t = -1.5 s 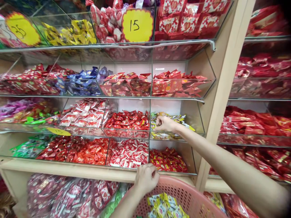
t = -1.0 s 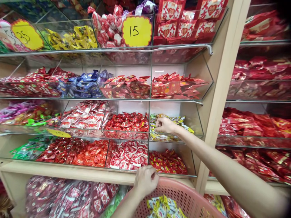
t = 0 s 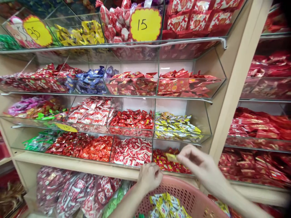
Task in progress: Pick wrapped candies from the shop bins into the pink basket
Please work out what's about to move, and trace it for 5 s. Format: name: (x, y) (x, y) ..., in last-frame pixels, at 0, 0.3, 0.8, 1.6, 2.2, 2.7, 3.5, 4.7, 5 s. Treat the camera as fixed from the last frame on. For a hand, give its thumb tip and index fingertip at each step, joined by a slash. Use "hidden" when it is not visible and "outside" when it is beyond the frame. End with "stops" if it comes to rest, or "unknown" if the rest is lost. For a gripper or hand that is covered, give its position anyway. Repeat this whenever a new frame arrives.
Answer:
pink plastic basket: (176, 201) (175, 214) (176, 215) (177, 196) (176, 194) (177, 194) outside outside (184, 212)
yellow and white wrapped candy: (171, 157) (178, 195) (174, 208) hidden hidden hidden hidden hidden hidden
right hand: (179, 155)/(181, 160) (177, 189)/(181, 195) (172, 199)/(178, 205) (163, 124)/(164, 125) (160, 136)/(168, 130) (168, 130)/(169, 129) (170, 197)/(174, 206) (165, 146)/(167, 150) (169, 128)/(175, 127)

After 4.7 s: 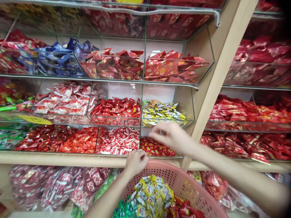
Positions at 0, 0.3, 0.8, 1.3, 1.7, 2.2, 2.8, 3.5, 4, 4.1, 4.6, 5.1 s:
pink plastic basket: (166, 195) (166, 189) (169, 186) (167, 198) (166, 209) (162, 199) (168, 180) (166, 180) (172, 200) (175, 207) (171, 210) (169, 201)
yellow and white wrapped candy: hidden hidden hidden (165, 110) (156, 178) (153, 177) hidden hidden hidden hidden hidden hidden
yellow and white wrapped candy: hidden hidden hidden hidden hidden hidden hidden hidden (162, 104) (167, 111) (162, 180) (159, 180)
right hand: (151, 133)/(153, 137) (155, 116)/(161, 114) (162, 120)/(166, 119) (170, 109)/(172, 113) (163, 172)/(167, 179) (157, 173)/(159, 180) (158, 130)/(159, 134) (155, 118)/(156, 115) (168, 105)/(167, 108) (172, 111)/(172, 115) (163, 177)/(168, 181) (161, 176)/(165, 180)

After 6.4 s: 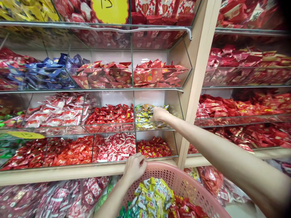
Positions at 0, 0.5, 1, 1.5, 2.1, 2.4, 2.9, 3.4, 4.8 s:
pink plastic basket: (168, 196) (171, 210) (168, 209) (166, 205) (170, 196) (168, 195) (167, 194) hidden (163, 192)
yellow and white wrapped candy: hidden (150, 112) (153, 178) (149, 175) hidden hidden hidden hidden hidden
yellow and white wrapped candy: hidden hidden hidden hidden hidden hidden (161, 120) (160, 112) (152, 177)
right hand: (152, 122)/(153, 115) (154, 116)/(157, 119) (156, 176)/(159, 180) (149, 173)/(154, 179) (159, 132)/(162, 136) (164, 117)/(168, 118) (163, 120)/(166, 118) (162, 110)/(164, 113) (155, 164)/(156, 173)

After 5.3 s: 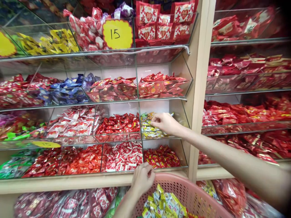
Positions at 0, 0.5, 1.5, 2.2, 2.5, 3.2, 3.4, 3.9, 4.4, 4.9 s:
pink plastic basket: (175, 200) (175, 196) outside outside (179, 215) (176, 206) (176, 205) (178, 210) outside outside
yellow and white wrapped candy: hidden hidden (163, 164) (165, 189) hidden hidden hidden hidden hidden hidden
yellow and white wrapped candy: hidden hidden hidden hidden hidden hidden hidden (154, 125) (166, 162) (164, 192)
right hand: (152, 125)/(154, 127) (150, 134)/(151, 128) (169, 162)/(172, 169) (170, 186)/(174, 191) (163, 166)/(167, 169) (148, 134)/(152, 132) (147, 136)/(151, 132) (155, 125)/(156, 125) (170, 158)/(171, 162) (169, 190)/(170, 196)

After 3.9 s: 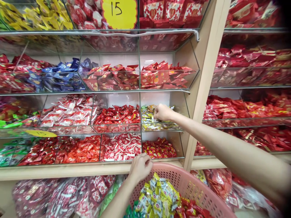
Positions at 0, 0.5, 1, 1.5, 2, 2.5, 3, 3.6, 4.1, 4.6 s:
pink plastic basket: (173, 196) (178, 213) (176, 212) (175, 208) (174, 197) (173, 193) (174, 192) (174, 190) (174, 191) (178, 204)
yellow and white wrapped candy: (154, 117) (165, 153) (161, 180) (159, 180) hidden hidden hidden hidden hidden hidden
yellow and white wrapped candy: hidden hidden hidden hidden hidden hidden hidden hidden (152, 115) (159, 109)
right hand: (155, 117)/(156, 117) (169, 149)/(170, 153) (165, 178)/(166, 184) (164, 176)/(165, 181) (149, 118)/(153, 119) (151, 123)/(150, 122) (153, 122)/(151, 121) (154, 117)/(154, 119) (153, 112)/(154, 116) (165, 104)/(164, 106)

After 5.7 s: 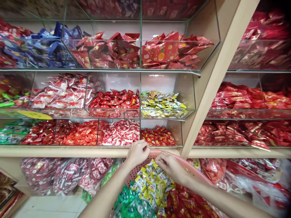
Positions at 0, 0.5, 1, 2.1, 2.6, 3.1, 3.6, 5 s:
pink plastic basket: (169, 190) (167, 185) (167, 180) (165, 173) (164, 171) (164, 171) (164, 173) (166, 192)
yellow and white wrapped candy: hidden hidden hidden hidden hidden hidden (149, 108) (149, 162)
right hand: (157, 160)/(159, 166) (158, 162)/(158, 167) (156, 104)/(156, 106) (140, 107)/(151, 113) (145, 112)/(151, 114) (145, 112)/(151, 114) (149, 111)/(153, 115) (150, 166)/(147, 162)

